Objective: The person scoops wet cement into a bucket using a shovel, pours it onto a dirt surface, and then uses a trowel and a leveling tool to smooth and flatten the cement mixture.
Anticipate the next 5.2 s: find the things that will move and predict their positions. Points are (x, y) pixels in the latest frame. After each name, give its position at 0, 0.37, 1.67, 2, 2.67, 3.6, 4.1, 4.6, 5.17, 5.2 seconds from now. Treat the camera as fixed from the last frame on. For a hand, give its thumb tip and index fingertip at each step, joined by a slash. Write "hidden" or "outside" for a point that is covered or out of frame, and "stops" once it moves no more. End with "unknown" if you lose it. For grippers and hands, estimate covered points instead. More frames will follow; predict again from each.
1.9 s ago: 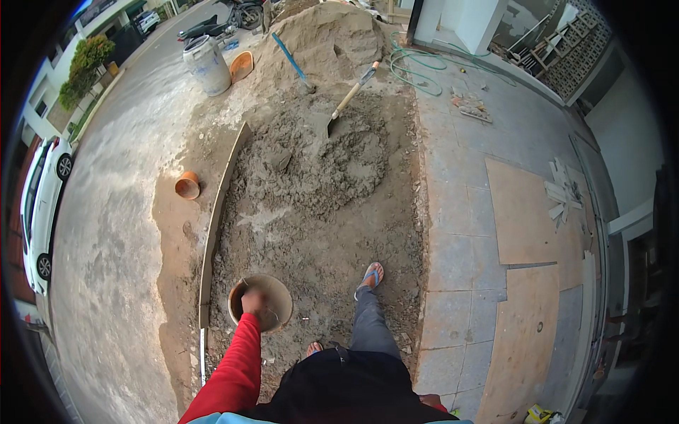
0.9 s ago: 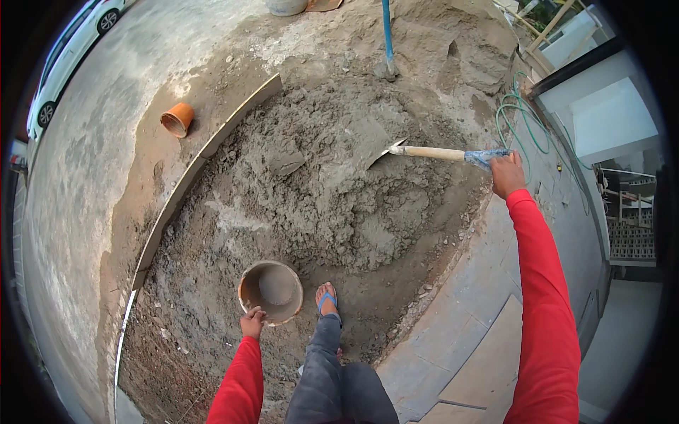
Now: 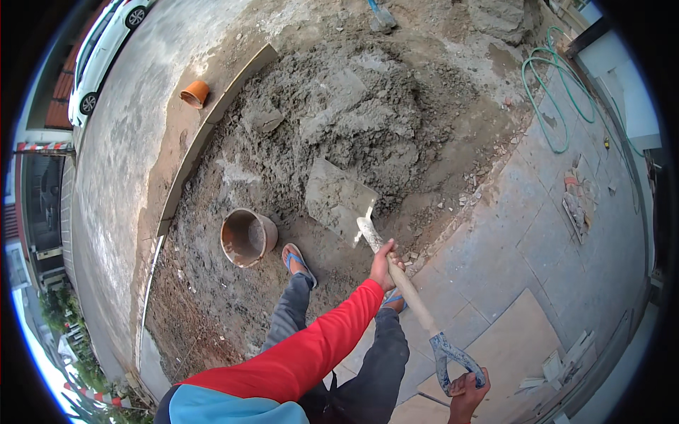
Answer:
shovel with wooden shaft and blue D-grip: (401, 281) (412, 317) (292, 321) (274, 314) (312, 294) (325, 248) (332, 296) (272, 340) (273, 316) (273, 317)
left hand: (394, 240)/(398, 247) (417, 294)/(417, 300) (292, 298)/(291, 302) (267, 292)/(260, 296) (299, 263)/(300, 269) (323, 221)/(322, 224) (329, 272)/(328, 277) (269, 314)/(268, 317) (257, 290)/(255, 291) (257, 293)/(256, 294)
right hand: (476, 372)/(472, 380) (467, 385)/(461, 392) (385, 377)/(378, 387) (334, 358)/(325, 367) (407, 364)/(404, 373) (371, 294)/(366, 304) (397, 364)/(389, 373) (355, 393)/(350, 406) (332, 361)/(320, 378) (341, 365)/(331, 382)

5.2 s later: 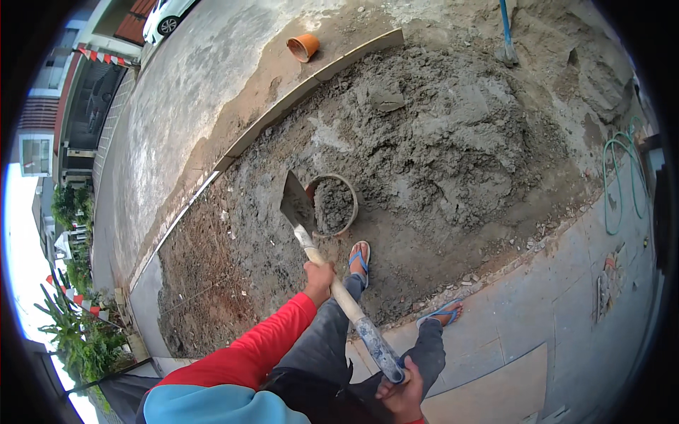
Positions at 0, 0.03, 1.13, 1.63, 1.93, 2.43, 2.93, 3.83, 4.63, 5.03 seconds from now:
shovel with wooden shaft and blue D-grip: (337, 290) (339, 291) (456, 245) (416, 293) (366, 315) (349, 279) (451, 241) (444, 103) (403, 104) (403, 104)
left hand: (331, 258)/(327, 258) (334, 262)/(330, 262) (460, 222)/(459, 225) (427, 272)/(425, 275) (374, 293)/(372, 297) (337, 253)/(324, 256) (419, 215)/(430, 214) (247, 387)/(250, 388) (261, 332)/(264, 330) (329, 423)/(334, 421)
right hand: (407, 354)/(392, 368) (415, 359)/(401, 375) (491, 305)/(483, 313) (467, 368)/(457, 376) (455, 382)/(446, 389) (415, 338)/(410, 345) (552, 404)/(576, 339) (478, 19)/(508, 0) (344, 67)/(347, 55) (306, 231)/(320, 217)

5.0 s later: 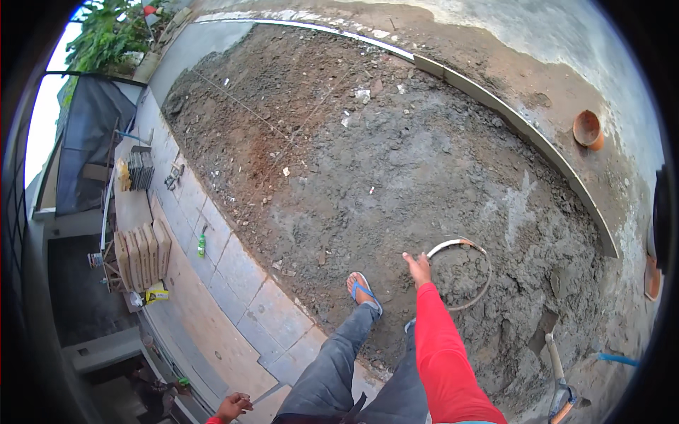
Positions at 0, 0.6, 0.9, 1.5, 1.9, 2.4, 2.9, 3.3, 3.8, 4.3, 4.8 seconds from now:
pale orange plastic bucket: (456, 275) (452, 274) (452, 265) (390, 173) (298, 108) (249, 100) (183, 89) (139, 93) (154, 95) (159, 93) (155, 101)
left hand: (245, 396)/(248, 395) (219, 357)/(224, 358) (211, 317)/(214, 317) (221, 335)/(224, 335) (150, 250)/(152, 249) (165, 271)/(169, 273) (149, 226)/(152, 227) (169, 125)/(178, 122) (174, 113)/(179, 108) (161, 97)/(164, 104) (169, 107)/(175, 112)
right hand: (412, 251)/(429, 250) (477, 280)/(465, 289) (483, 261)/(474, 275) (437, 150)/(425, 167) (335, 67)/(329, 81) (259, 66)/(266, 73) (189, 76)/(190, 80) (140, 71)/(138, 71) (140, 85)/(143, 81) (164, 86)/(166, 83) (141, 95)/(141, 92)

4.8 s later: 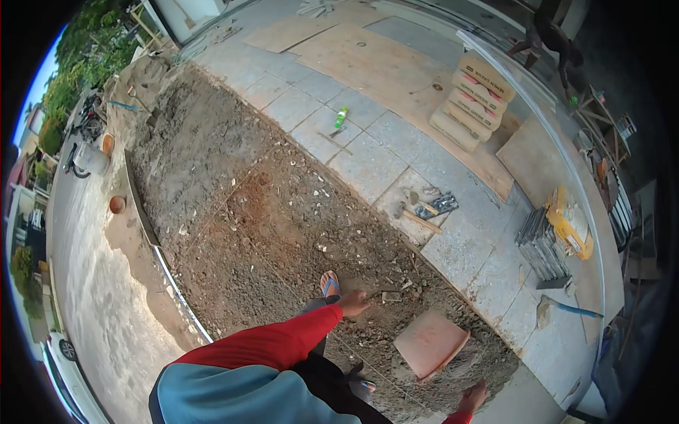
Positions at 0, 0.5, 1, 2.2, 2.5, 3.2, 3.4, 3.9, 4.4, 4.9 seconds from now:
pale orange plastic bucket: (431, 344) (420, 283) (309, 158) (149, 157) (159, 158) (170, 145) (168, 138) stops
shovel with wooden shaft and blue D-grip: hidden (143, 107) (143, 107) (143, 107) (143, 107) (143, 107) (144, 105) (157, 75) (218, 71) (196, 108)
left hand: (370, 303)/(367, 293) (153, 233)/(155, 231) (220, 191)/(222, 196) (139, 141)/(143, 145) (150, 152)/(151, 153) (163, 144)/(163, 148) (159, 139)/(160, 143) (159, 89)/(168, 87) (217, 74)/(218, 74) (189, 112)/(190, 111)
right hand: (485, 377)/(479, 384) (416, 263)/(414, 265) (300, 157)/(303, 159) (249, 91)/(251, 92) (193, 74)/(195, 73) (135, 97)/(132, 97) (140, 99)/(138, 101) (162, 57)/(166, 56) (224, 38)/(224, 41) (206, 76)/(205, 79)

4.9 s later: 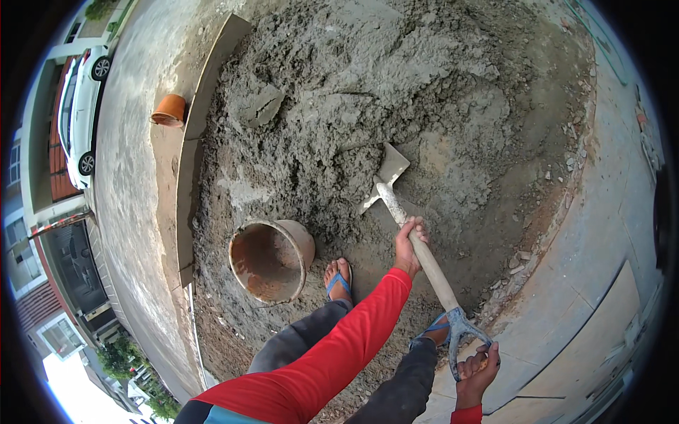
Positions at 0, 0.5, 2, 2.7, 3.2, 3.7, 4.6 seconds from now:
shovel with wooden shaft and blue D-grip: (422, 254) (409, 266) (334, 380) (447, 359) (392, 263) (405, 289) (316, 365)
left hand: (413, 213)/(415, 220) (414, 233)/(410, 239) (322, 351)/(317, 350) (443, 319)/(441, 325) (395, 238)/(396, 243) (413, 270)/(411, 273) (307, 342)/(285, 343)
right hand: (502, 341)/(483, 347) (478, 346)/(459, 354) outside outside (475, 332)/(462, 342) (483, 377)/(468, 383) outside

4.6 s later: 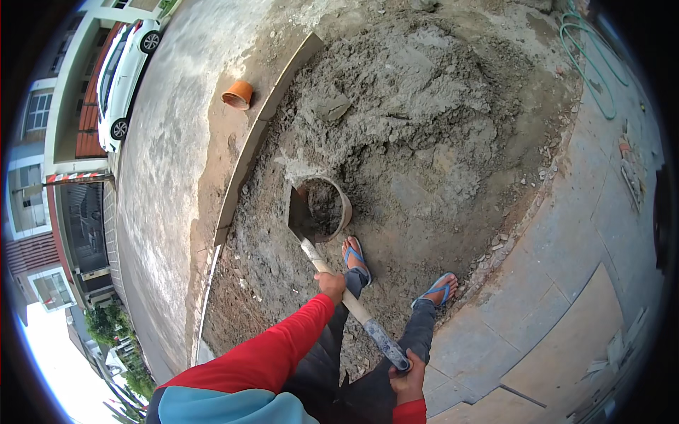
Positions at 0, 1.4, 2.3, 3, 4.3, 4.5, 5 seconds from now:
pale orange plastic bucket: (321, 209) (321, 209) (321, 209) (321, 209) (321, 209) (321, 209) (337, 202)
shovel with wooden shaft and blue D-grip: (343, 294) (419, 202) (341, 292) (348, 299) (368, 87) (368, 87) hidden
left hand: (339, 273)/(321, 274) (427, 178)/(423, 182) (351, 270)/(346, 276) (328, 262)/(321, 266) (337, 377)/(342, 375) (374, 391)/(381, 387) (514, 406)/(520, 399)
right hand: (411, 349)/(405, 351) (465, 263)/(457, 269) (458, 376)/(450, 390) (443, 354)/(426, 366) (274, 173)/(280, 167) (299, 226)/(305, 224) (289, 216)/(299, 218)

